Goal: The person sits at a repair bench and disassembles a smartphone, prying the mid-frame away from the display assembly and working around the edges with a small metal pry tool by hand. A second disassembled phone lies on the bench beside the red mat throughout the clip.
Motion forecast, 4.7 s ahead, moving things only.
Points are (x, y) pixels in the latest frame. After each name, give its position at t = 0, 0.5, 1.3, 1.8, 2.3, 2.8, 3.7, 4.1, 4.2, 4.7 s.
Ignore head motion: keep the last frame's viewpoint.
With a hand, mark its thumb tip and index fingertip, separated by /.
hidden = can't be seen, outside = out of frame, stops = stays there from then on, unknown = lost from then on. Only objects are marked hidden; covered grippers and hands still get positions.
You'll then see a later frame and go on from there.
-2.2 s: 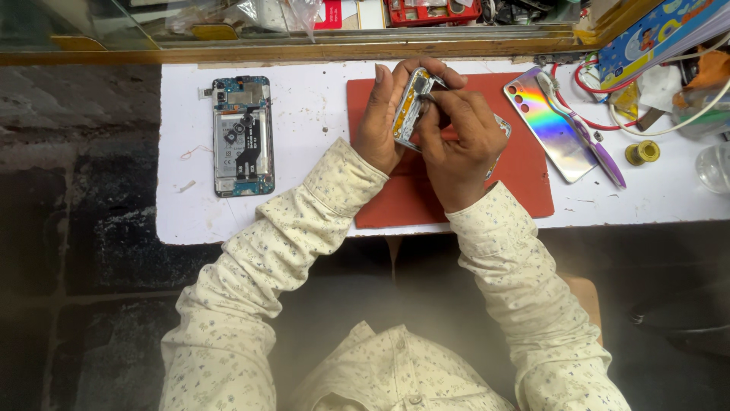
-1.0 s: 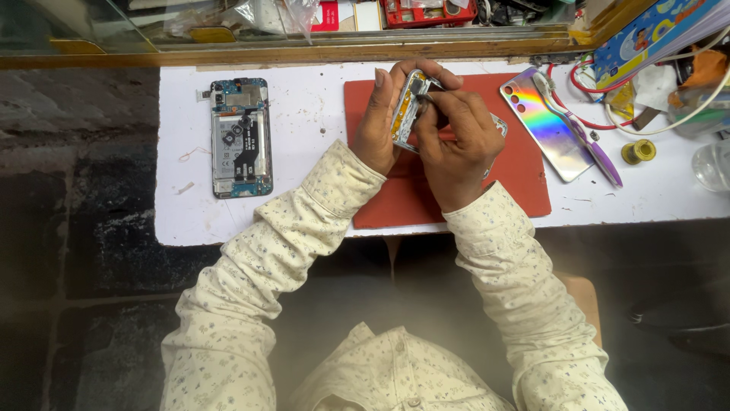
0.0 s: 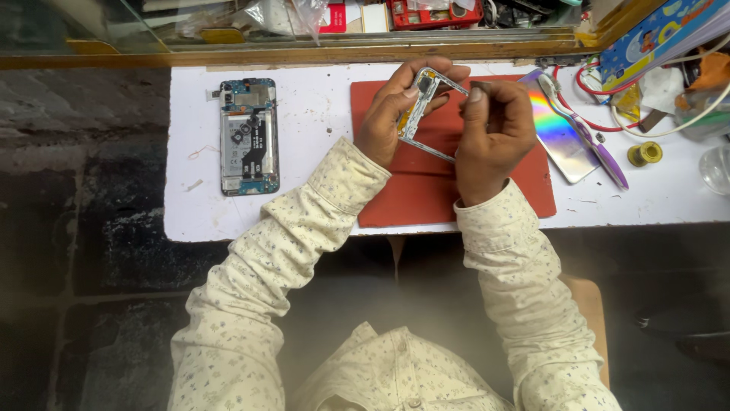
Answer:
silver phone mid-frame: (456, 126) (454, 126) (444, 120) (438, 119) (445, 118) (450, 116) (443, 116) (444, 122) stops
small flat metal pry blade: (476, 86) (485, 84) (470, 89) (471, 87) (471, 92) (450, 96) (473, 86) (465, 89) stops
left hand: (411, 89)/(444, 64) (412, 77)/(427, 65) (396, 71)/(396, 76) (384, 63)/(395, 73) (390, 69)/(399, 63) (435, 102)/(435, 90) (391, 62)/(393, 62) (401, 73)/(408, 65) (402, 72)/(406, 69) (394, 71)/(429, 62)
right hand: (474, 90)/(477, 91) (488, 88)/(489, 91) (469, 92)/(473, 96) (471, 91)/(474, 95) (472, 95)/(473, 94) (445, 106)/(446, 97) (472, 90)/(475, 90) (462, 92)/(467, 95) stops

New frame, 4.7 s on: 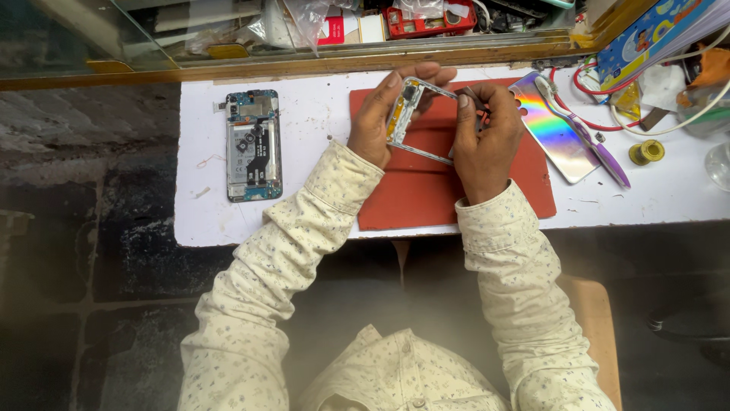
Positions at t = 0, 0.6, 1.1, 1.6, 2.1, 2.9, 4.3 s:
silver phone mid-frame: (444, 128) (469, 131) (470, 131) (470, 131) (465, 137) (461, 108) (463, 136)
small flat metal pry blade: (463, 91) (441, 93) (439, 98) (443, 91) (471, 91) (497, 82) (433, 122)
left hand: (394, 78)/(428, 68) (436, 107)/(453, 69) (435, 114)/(455, 69) (436, 106)/(456, 71) (421, 90)/(445, 81) (422, 93)/(436, 81) (417, 93)/(446, 96)
right hand: (464, 95)/(467, 97) (444, 97)/(448, 88) (442, 100)/(445, 92) (447, 95)/(451, 86) (471, 95)/(473, 87) (493, 88)/(495, 82) (441, 125)/(440, 118)

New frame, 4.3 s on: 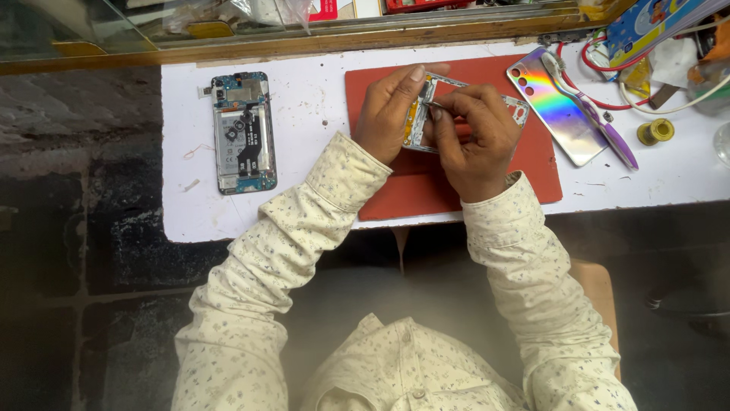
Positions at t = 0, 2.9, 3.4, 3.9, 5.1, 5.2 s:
silver phone mid-frame: (464, 118) (433, 104) (450, 113) (458, 117) stops
small flat metal pry blade: (433, 104) hidden (461, 63) (423, 103) stops
left hand: (415, 73)/(446, 75) outside (378, 82)/(413, 57) (361, 78)/(421, 70) (363, 73)/(427, 69) (362, 75)/(429, 70)
right hand: (441, 107)/(441, 100) (443, 75)/(446, 93) (462, 65)/(467, 62) (429, 106)/(430, 96) stops

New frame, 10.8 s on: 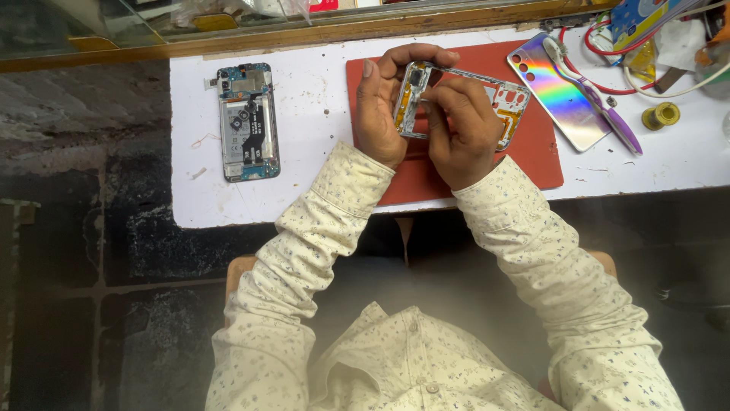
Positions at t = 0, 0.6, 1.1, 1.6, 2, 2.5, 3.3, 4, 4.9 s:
small flat metal pry blade: (421, 100) (433, 94) (438, 98) (418, 93) (411, 113) (410, 112) (407, 125) (442, 90) (483, 71)
left hand: (363, 63)/(429, 60) (375, 65)/(424, 62) (376, 67)/(418, 62) (374, 69)/(424, 63) (372, 67)/(422, 62) (367, 67)/(419, 62) (360, 67)/(420, 64) (420, 84)/(429, 69) (409, 87)/(418, 58)
right hand: (427, 99)/(429, 91) (436, 96)/(438, 90) (437, 97)/(444, 88) (427, 100)/(423, 91) (422, 115)/(416, 108) (426, 117)/(416, 108) (421, 126)/(414, 117) (438, 101)/(442, 86) (488, 72)/(492, 71)

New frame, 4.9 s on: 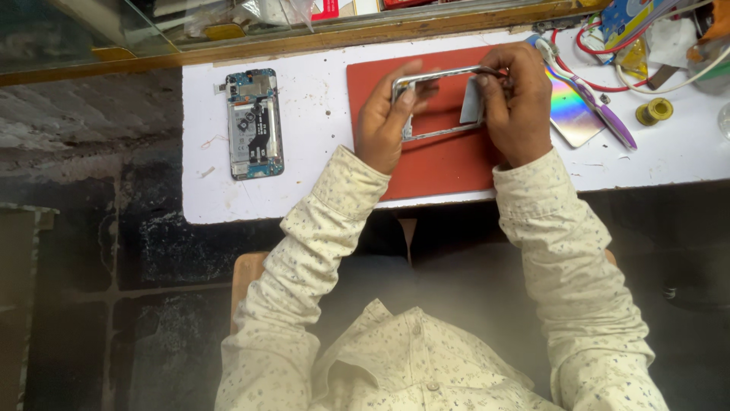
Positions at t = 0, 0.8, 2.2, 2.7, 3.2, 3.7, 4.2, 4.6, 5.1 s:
silver phone mid-frame: (452, 104) (459, 118) stops
small flat metal pry blade: (481, 74) (427, 127) (421, 133) (421, 132) (427, 125) (434, 121) (418, 132) (444, 112) (421, 131)
left hand: (410, 91)/(418, 63) (418, 142)/(424, 113) (424, 148)/(433, 118) (422, 150)/(431, 118) (426, 147)/(435, 117) (424, 150)/(431, 118) stops
right hand: (486, 75)/(490, 74) (434, 132)/(430, 123) (428, 138)/(427, 128) (427, 138)/(428, 127) (432, 132)/(433, 123) (437, 125)/(436, 119) (421, 139)/(423, 130) (446, 115)/(445, 111) (427, 136)/(425, 127)

